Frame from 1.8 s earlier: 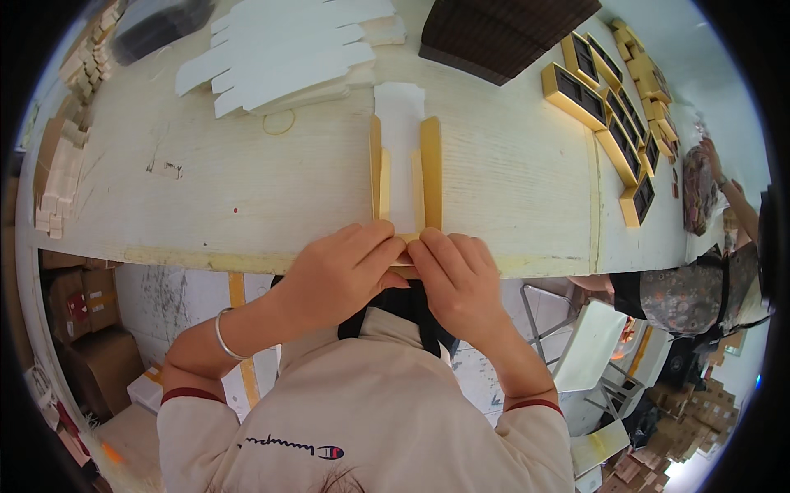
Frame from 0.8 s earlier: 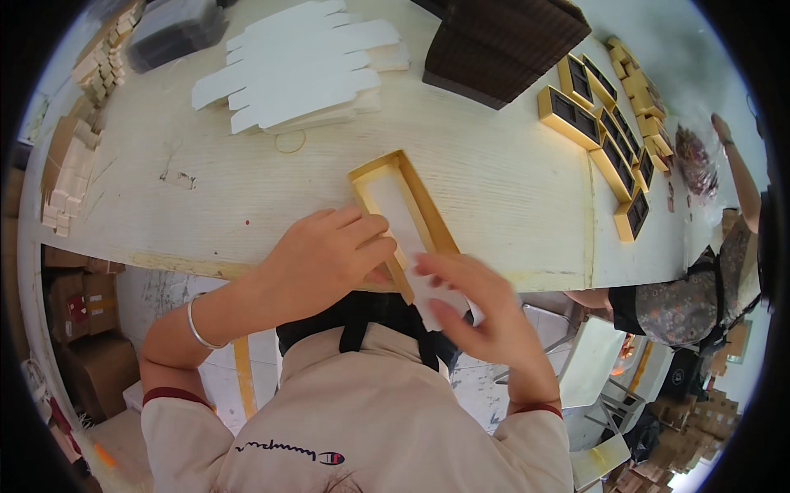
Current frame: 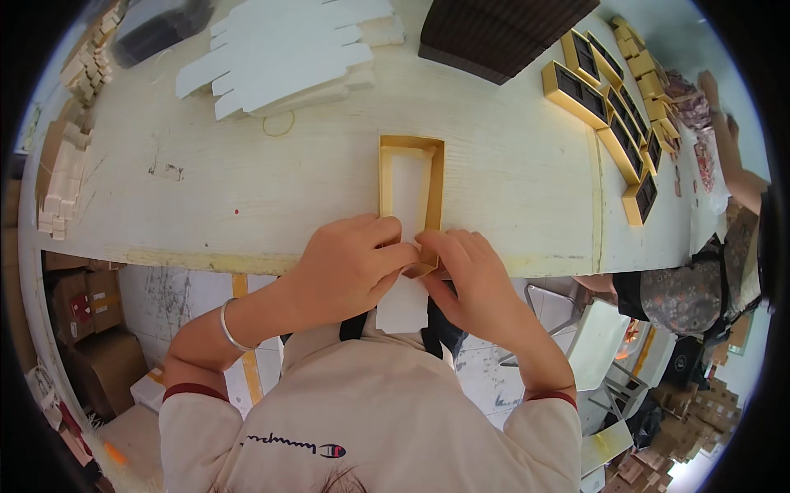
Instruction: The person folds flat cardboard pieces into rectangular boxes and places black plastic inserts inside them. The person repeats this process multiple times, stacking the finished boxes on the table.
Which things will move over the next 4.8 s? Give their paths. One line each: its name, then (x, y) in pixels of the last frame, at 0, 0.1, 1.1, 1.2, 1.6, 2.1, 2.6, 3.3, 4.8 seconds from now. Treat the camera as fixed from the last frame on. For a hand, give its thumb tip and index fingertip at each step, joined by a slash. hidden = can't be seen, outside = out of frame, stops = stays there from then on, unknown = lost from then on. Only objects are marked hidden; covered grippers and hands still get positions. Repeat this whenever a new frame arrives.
gold and white cardboard box: (409, 207) (407, 206) (411, 183) (410, 184) (405, 178) (407, 170) (408, 166) (388, 210) (432, 228)
black plastic insert tray: hidden hidden hidden hidden hidden hidden hidden outside (426, 191)
left hand: (398, 260)/(402, 259) (399, 262)/(403, 261) (402, 253)/(406, 244) (403, 251)/(406, 242) (402, 235)/(394, 233) (410, 223)/(403, 204) (391, 234)/(387, 226) (366, 158)/(369, 157) (394, 235)/(402, 169)
right hand: (425, 271)/(424, 257) (428, 278)/(420, 254) (431, 251)/(431, 241) (430, 251)/(431, 239) (440, 276)/(424, 238) (428, 225)/(434, 209) (425, 236)/(422, 230) (451, 260)/(438, 254) (513, 187)/(483, 144)

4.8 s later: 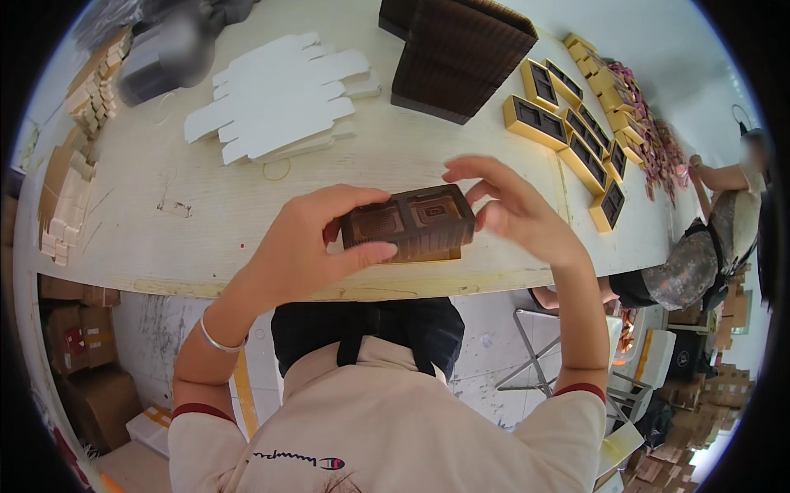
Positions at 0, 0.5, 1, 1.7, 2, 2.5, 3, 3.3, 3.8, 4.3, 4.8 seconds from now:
gold and white cardboard box: (413, 253) (413, 260) (407, 256) (408, 241) (525, 176) (534, 167) stops
black plastic insert tray: (407, 223) (416, 239) (408, 244) (410, 235) (531, 172) (539, 163) stops
gold and white cardboard box: (278, 97) (278, 97) (278, 97) (278, 97) (278, 97) (277, 88) (342, 207) (380, 219) (377, 238) (391, 272) (387, 250)
left hand: (382, 260)/(386, 205) (387, 261)/(395, 225) (369, 283)/(400, 229) (380, 288)/(408, 225) (289, 168)/(288, 114) (270, 145)/(271, 127) (322, 287)/(335, 279) (365, 277)/(367, 261) (354, 281)/(343, 279) (340, 269)/(348, 252) (389, 234)/(395, 222)
right hand: (475, 211)/(451, 180) (465, 247)/(457, 228) (451, 264)/(451, 249) (438, 273)/(436, 243) (542, 207)/(547, 180) (474, 223)/(480, 190) (427, 269)/(444, 243) (399, 277)/(403, 261) (396, 288)/(399, 284) (412, 325)/(398, 269) (419, 280)/(418, 276)

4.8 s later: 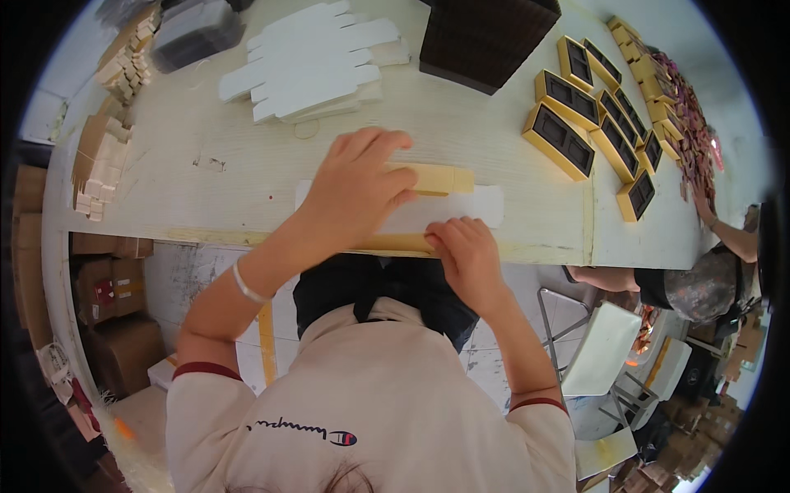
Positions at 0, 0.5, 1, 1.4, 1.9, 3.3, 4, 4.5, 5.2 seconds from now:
gold and white cardboard box: (401, 210) (394, 212) (396, 213) (402, 195) (403, 188) (403, 179) (415, 188) (402, 204) (403, 195)
left hand: (404, 194)/(409, 183) (385, 259)/(384, 244) (347, 186)/(371, 151) (373, 223)/(397, 209) (395, 253)/(398, 232) (389, 236)/(386, 234) (369, 244)/(382, 239) (380, 253)/(387, 226) (397, 250)/(397, 235)
right hand: (433, 241)/(432, 237) (426, 263)/(417, 243) (439, 235)/(434, 231) (418, 258)/(425, 253) (415, 243)/(415, 231) (420, 247)/(415, 226) (412, 261)/(405, 242) (441, 249)/(431, 219) (414, 244)/(423, 244)

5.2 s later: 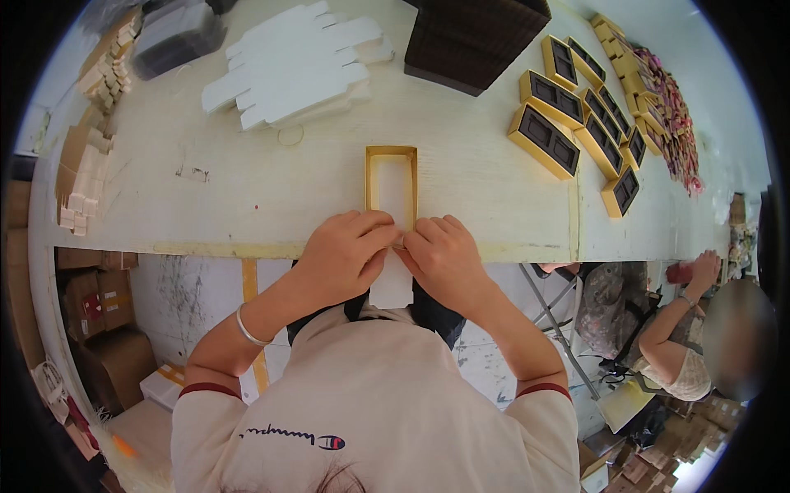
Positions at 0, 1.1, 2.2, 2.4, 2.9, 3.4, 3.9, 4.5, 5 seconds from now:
gold and white cardboard box: (391, 200) (392, 186) (377, 193) (381, 194) (388, 211) (394, 204) (402, 185) (397, 210) (392, 202)
black plastic insert tray: hidden hidden hidden hidden outside outside (413, 223) (396, 195) (393, 196)
left hand: (387, 255)/(387, 241) (381, 229)/(388, 199) (374, 248)/(377, 241) (380, 267)/(384, 248) (372, 240)/(380, 185) (370, 245)/(369, 177) (376, 252)/(395, 184) (371, 223)/(379, 171) (360, 221)/(392, 188)
right hand: (403, 249)/(412, 249) (401, 231)/(411, 202) (393, 249)/(393, 242) (390, 259)/(397, 241) (449, 171)/(459, 106) (519, 1)/outside (440, 173)/(413, 184) (429, 212)/(420, 187) (440, 217)/(414, 205)

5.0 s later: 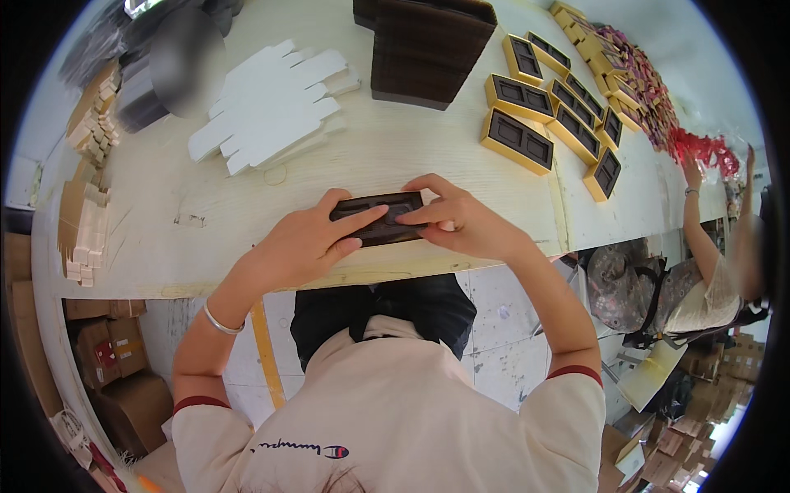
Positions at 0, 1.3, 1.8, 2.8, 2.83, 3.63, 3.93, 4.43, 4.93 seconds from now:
gold and white cardboard box: (379, 223) (529, 157) stops
black plastic insert tray: (379, 218) (534, 153) stops
gold and white cardboard box: (268, 106) (256, 83) (374, 214) (381, 247) (379, 249) (392, 243) (387, 242) stops
left hand: (352, 245)/(378, 210) (245, 132)/(246, 114) (358, 266)/(363, 256) (358, 247)/(363, 227) (354, 243)/(361, 224) (382, 221)/(384, 217) (386, 241)/(389, 231) (371, 278)/(367, 267) (344, 238)/(369, 206)
right hand: (427, 231)/(400, 223) (483, 204)/(493, 174) (403, 275)/(397, 252) (387, 302)/(379, 258) (397, 302)/(390, 262) (389, 282)/(392, 262) (398, 285)/(395, 268) (414, 276)/(410, 264) (429, 256)/(420, 247)

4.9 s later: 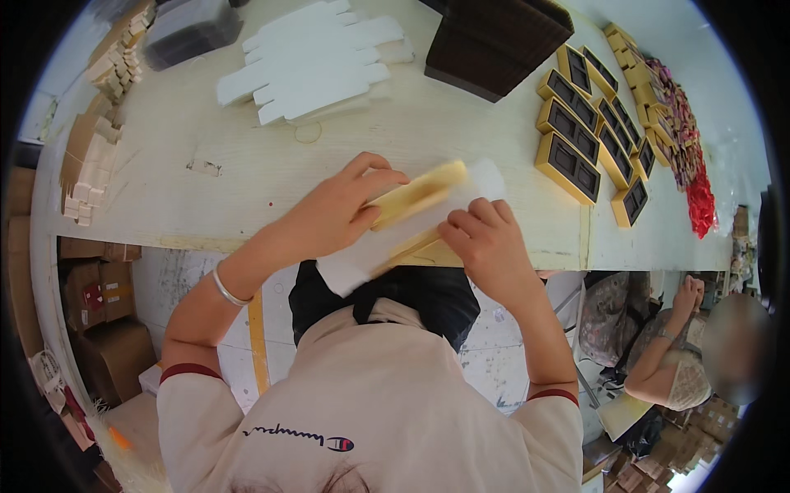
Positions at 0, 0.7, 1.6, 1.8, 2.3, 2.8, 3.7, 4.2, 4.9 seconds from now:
gold and white cardboard box: (410, 226) (412, 210) (404, 203) (404, 200) (405, 193) (416, 198) (415, 204) (413, 197) (406, 199)
left hand: (369, 212)/(403, 183) (384, 275)/(389, 254) (408, 270)/(406, 252) (400, 267)/(403, 236) (396, 260)/(395, 249) (392, 262)/(389, 255) (391, 261)/(393, 237) (390, 252)/(400, 232) (403, 255)/(410, 250)
right hand: (454, 247)/(447, 236) (419, 267)/(423, 260) (428, 277)/(412, 248) (417, 265)/(415, 239) (421, 260)/(418, 246) (422, 276)/(414, 263) (451, 267)/(435, 240) (417, 249)/(428, 241) (446, 274)/(426, 248)

